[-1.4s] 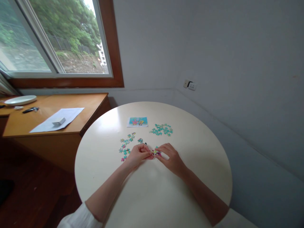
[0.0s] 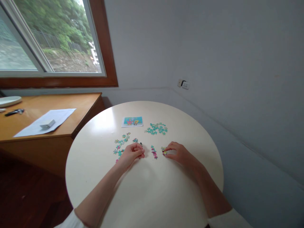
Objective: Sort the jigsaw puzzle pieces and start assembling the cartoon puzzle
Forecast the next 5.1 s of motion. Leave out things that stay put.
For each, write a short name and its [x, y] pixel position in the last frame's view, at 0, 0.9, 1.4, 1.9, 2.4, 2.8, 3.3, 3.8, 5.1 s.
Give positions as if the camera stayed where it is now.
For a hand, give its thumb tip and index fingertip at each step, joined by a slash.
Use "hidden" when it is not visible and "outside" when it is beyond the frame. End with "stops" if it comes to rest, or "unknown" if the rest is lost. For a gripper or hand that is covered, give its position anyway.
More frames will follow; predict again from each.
left hand: [147, 150]/[142, 151] [146, 149]/[142, 151] [146, 149]/[142, 150] [146, 149]/[141, 150] [145, 149]/[141, 150] [140, 144]/[136, 146] [126, 138]/[120, 143] [118, 135]/[114, 139] [114, 133]/[109, 141]
right hand: [166, 155]/[164, 153] [167, 153]/[164, 154] [171, 151]/[165, 154] [164, 153]/[162, 145] stops

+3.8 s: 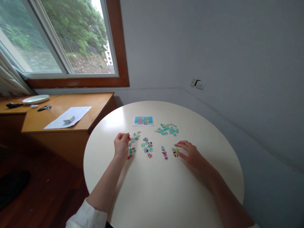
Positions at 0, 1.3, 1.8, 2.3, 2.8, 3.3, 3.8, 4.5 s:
left hand: [130, 133]/[126, 137] [126, 131]/[121, 138] [127, 128]/[124, 138] [128, 129]/[125, 138] [131, 132]/[126, 138] [134, 147]/[134, 145] [133, 150]/[136, 148] [139, 143]/[138, 141]

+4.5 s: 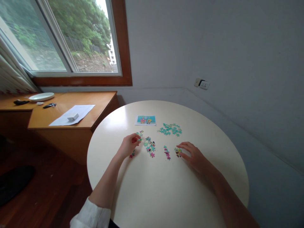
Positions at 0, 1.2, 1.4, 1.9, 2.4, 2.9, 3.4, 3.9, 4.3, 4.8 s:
teal and yellow puzzle piece: [140, 141] [145, 141] [145, 141] [145, 143] [147, 143] [164, 150] [172, 155] stops
left hand: [141, 142]/[140, 140] [147, 142]/[144, 139] [148, 142]/[143, 140] [148, 142]/[145, 140] [149, 142]/[147, 141] [163, 151]/[166, 152] [171, 153]/[171, 154] [173, 152]/[172, 154] stops
right hand: [179, 152]/[176, 148] [184, 148]/[178, 147] [182, 148]/[178, 147] [182, 156]/[174, 148] stops

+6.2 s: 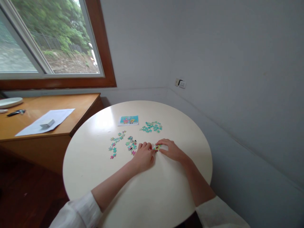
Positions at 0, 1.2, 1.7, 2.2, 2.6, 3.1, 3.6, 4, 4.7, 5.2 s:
light blue patterned puzzle piece: hidden [130, 137] [130, 137] [130, 137] [129, 138] [129, 135] [130, 135] [134, 138] [138, 140] [139, 142]
left hand: [152, 156]/[156, 153] [126, 138]/[129, 136] [129, 139]/[132, 135] [129, 139]/[131, 137] [128, 139]/[129, 140] [130, 134]/[128, 136] [132, 134]/[130, 133] [135, 138]/[135, 136] [140, 143]/[140, 139] [141, 144]/[141, 141]
right hand: [160, 150]/[156, 146] [164, 138]/[166, 141] [167, 136]/[169, 139] [165, 138]/[168, 141] [164, 139]/[168, 142] [164, 138]/[169, 142] [164, 139]/[169, 143] [162, 139]/[171, 144] [163, 139]/[173, 145] [163, 139]/[167, 141]

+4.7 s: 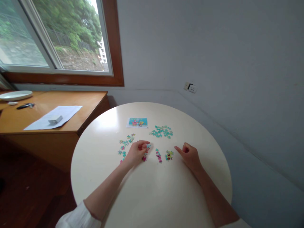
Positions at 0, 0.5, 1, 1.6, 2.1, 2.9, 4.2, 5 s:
light blue patterned puzzle piece: [149, 146] [150, 147] [152, 149] [151, 150] [152, 150] [152, 150] [153, 150] [162, 158]
left hand: [152, 149]/[150, 145] [153, 150]/[152, 146] [153, 151]/[153, 147] [151, 152]/[153, 148] [154, 153]/[151, 150] [155, 153]/[152, 150] [152, 152]/[155, 148] [165, 160]/[166, 160]
right hand: [175, 146]/[186, 153] [175, 146]/[179, 149] [177, 147]/[178, 149] [177, 147]/[178, 149] [176, 148]/[178, 149] [176, 148]/[177, 149] [168, 158]/[167, 154] [170, 160]/[167, 157]

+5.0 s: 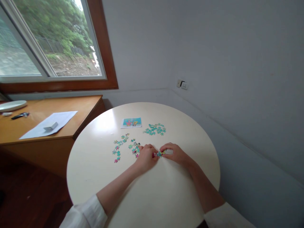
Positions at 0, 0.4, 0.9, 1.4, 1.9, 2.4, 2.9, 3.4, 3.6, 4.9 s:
left hand: [158, 156]/[159, 155] [157, 156]/[158, 156] [156, 156]/[158, 158] [157, 156]/[159, 155] [157, 156]/[159, 158] [157, 158]/[159, 159] [159, 157]/[162, 157] [141, 146]/[148, 144] [130, 141]/[135, 140] [123, 139]/[125, 140]
right hand: [163, 155]/[160, 153] [163, 155]/[160, 153] [163, 155]/[160, 153] [163, 155]/[160, 153] [163, 155]/[160, 153] [163, 152]/[161, 151] [172, 144]/[168, 144] [173, 143]/[169, 144] stops

